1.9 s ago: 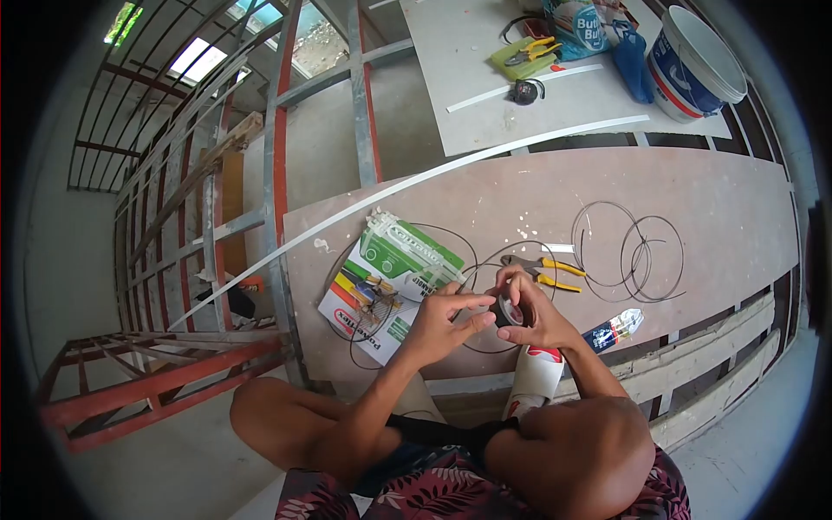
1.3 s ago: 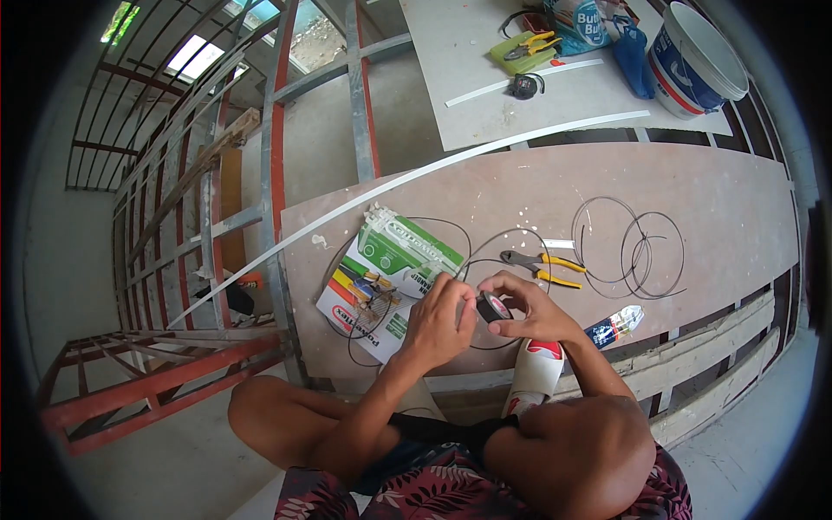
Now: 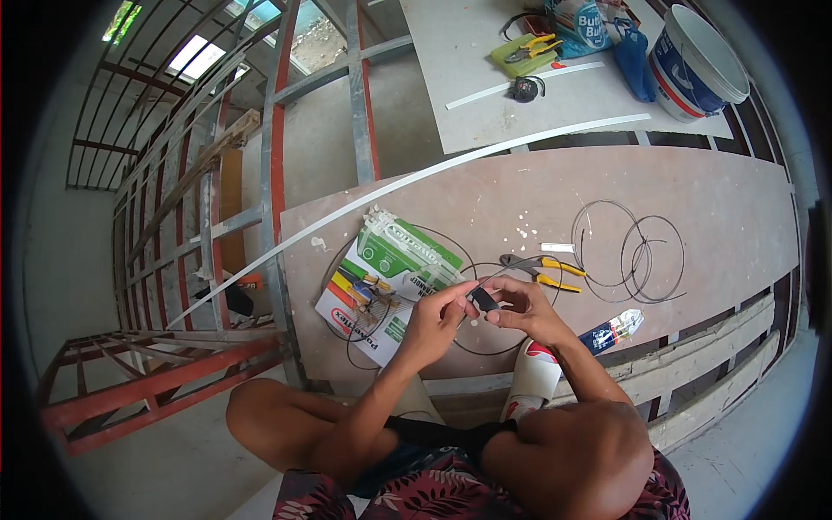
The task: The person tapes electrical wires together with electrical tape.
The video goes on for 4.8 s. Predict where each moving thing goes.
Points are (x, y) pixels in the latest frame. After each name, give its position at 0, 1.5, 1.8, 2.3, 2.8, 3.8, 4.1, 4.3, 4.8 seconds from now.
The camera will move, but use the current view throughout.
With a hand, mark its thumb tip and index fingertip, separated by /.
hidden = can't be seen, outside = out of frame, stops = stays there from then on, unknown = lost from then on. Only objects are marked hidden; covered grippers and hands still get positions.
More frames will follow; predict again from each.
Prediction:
black electrical tape roll: (484, 300) (483, 296) (482, 290) (474, 300) (477, 292) (533, 259) (530, 262) (533, 257) (597, 277)
long looped black wires: (468, 291) (462, 286) (472, 280) (467, 280) (471, 275) (473, 256) (473, 260) (472, 261) (455, 242)
left hand: (467, 300)/(475, 283) (454, 305)/(454, 299) (475, 318)/(479, 315) (461, 296)/(465, 299) (468, 283)/(464, 280) (468, 266)/(467, 268) (466, 265)/(457, 264) (457, 261)/(453, 270) (446, 257)/(442, 236)
right hand: (488, 319)/(481, 289) (500, 329)/(486, 304) (483, 289)/(484, 265) (474, 318)/(473, 300) (465, 306)/(472, 298) (522, 271)/(524, 256) (527, 272)/(523, 263) (536, 265)/(529, 263) (602, 265)/(580, 274)

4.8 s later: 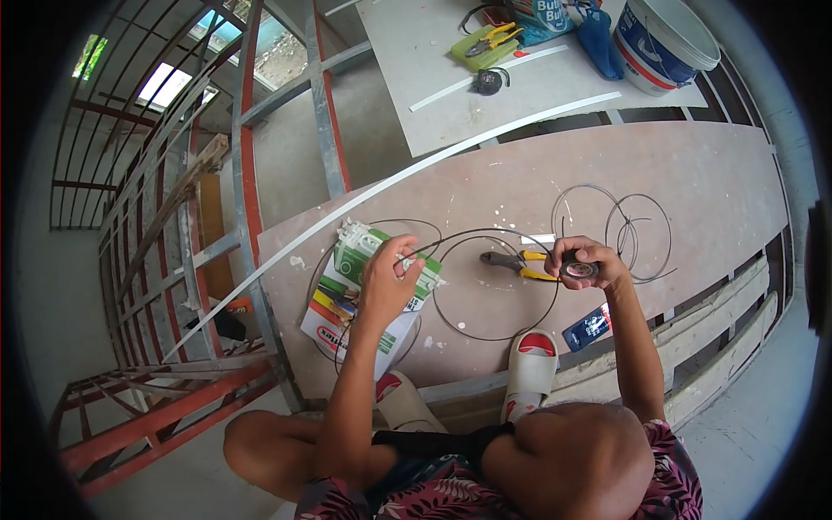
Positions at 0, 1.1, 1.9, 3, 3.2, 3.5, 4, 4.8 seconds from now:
black electrical tape roll: (580, 266) (568, 254) (518, 304) (510, 315) (504, 323) (513, 300) (501, 299) (488, 312)
long looped black wires: (426, 248) (475, 250) (474, 319) (469, 330) (468, 333) (478, 313) (472, 305) (472, 315)
left hand: (420, 264)/(413, 243) (484, 249)/(483, 243) (501, 314)/(496, 288) (488, 322)/(490, 310) (488, 321)/(482, 310) (474, 318)/(476, 318) (466, 311)/(469, 305) (465, 319)/(465, 305)
right hand: (583, 254)/(562, 266) (566, 242)/(551, 249) (524, 317)/(527, 315) (503, 337)/(512, 322) (500, 341)/(511, 327) (533, 293)/(518, 305) (507, 311)/(514, 320) (494, 323)/(497, 329)

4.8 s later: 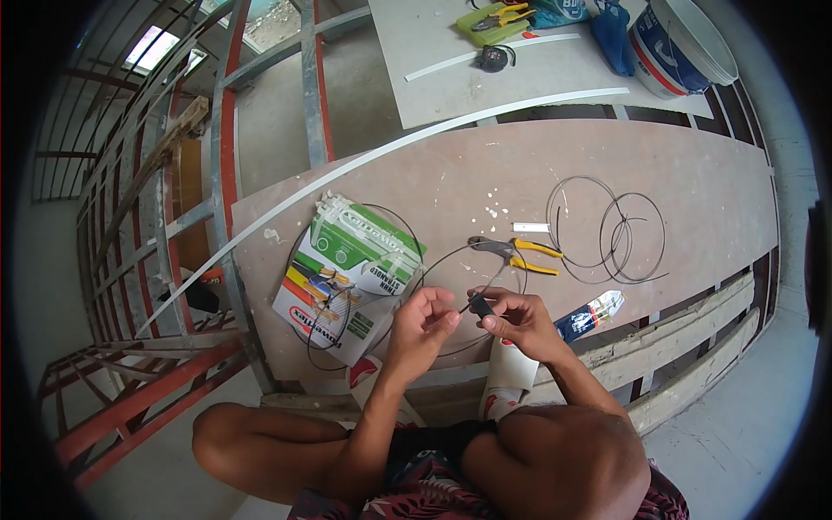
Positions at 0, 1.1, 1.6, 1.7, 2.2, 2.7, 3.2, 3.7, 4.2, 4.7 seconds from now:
black electrical tape roll: (480, 307) (491, 315) (467, 288) (480, 307) (489, 327) (465, 309) (453, 298) (503, 276) (517, 280) (521, 286)
long looped black wires: (462, 309) (478, 305) (480, 315) (480, 321) (470, 334) (431, 302) (433, 283) (459, 270) (470, 282) (472, 283)
left hand: (455, 313)/(454, 297) (474, 317)/(479, 297) (473, 316)/(450, 296) (474, 319)/(457, 299) (465, 319)/(460, 316) (442, 307)/(457, 282) (449, 282)/(444, 276) (459, 272)/(461, 278) (460, 288)/(458, 281) (468, 292)/(464, 278)
right hand: (487, 320)/(488, 326) (492, 332)/(496, 298) (502, 332)/(517, 314) (498, 318)/(507, 296) (495, 341)/(477, 326) (471, 334)/(459, 296) (454, 319)/(452, 295) (505, 288)/(500, 263) (513, 295)/(511, 272) (516, 299)/(512, 273)

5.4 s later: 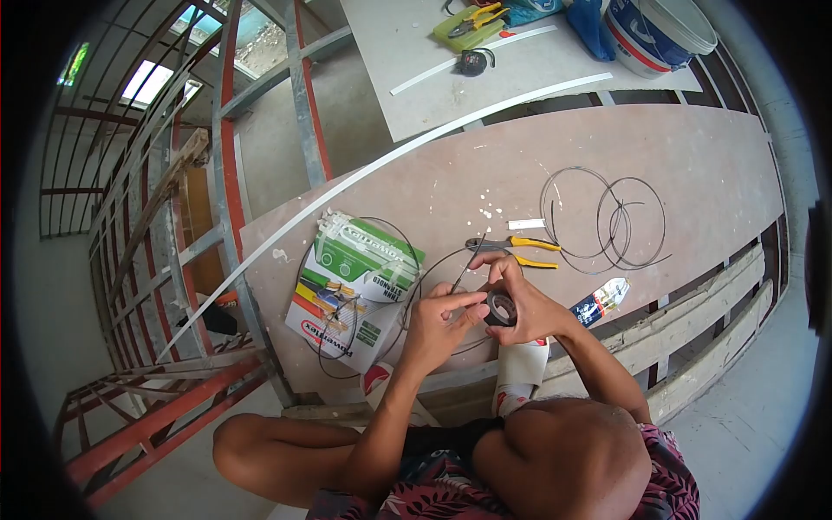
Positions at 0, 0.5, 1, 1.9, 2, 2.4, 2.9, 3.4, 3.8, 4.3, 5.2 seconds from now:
black electrical tape roll: (501, 308) (495, 312) (496, 296) (491, 272) (479, 290) (465, 298) (470, 301) (472, 302) (477, 316) (482, 318) (467, 298)
long looped black wires: (454, 289) (459, 287) (458, 293) (449, 290) (448, 292) (454, 299) (457, 293) (458, 292) (462, 307) (462, 314) (456, 286)
left hand: (485, 312)/(481, 294) (473, 307)/(470, 301) (454, 294)/(456, 282) (445, 295)/(451, 287) (444, 295)/(449, 287) (453, 301)/(442, 278) (455, 298)/(457, 284) (454, 295)/(458, 285) (464, 303)/(463, 307) (463, 310)/(465, 297) (457, 292)/(457, 288)
right hand: (495, 329)/(496, 281) (487, 333)/(484, 283) (506, 304)/(484, 276) (486, 299)/(486, 258) (481, 308)/(479, 273) (467, 316)/(462, 291) (471, 321)/(465, 289) (475, 318)/(468, 294) (478, 334)/(473, 308) (480, 336)/(475, 323) (464, 315)/(458, 295)

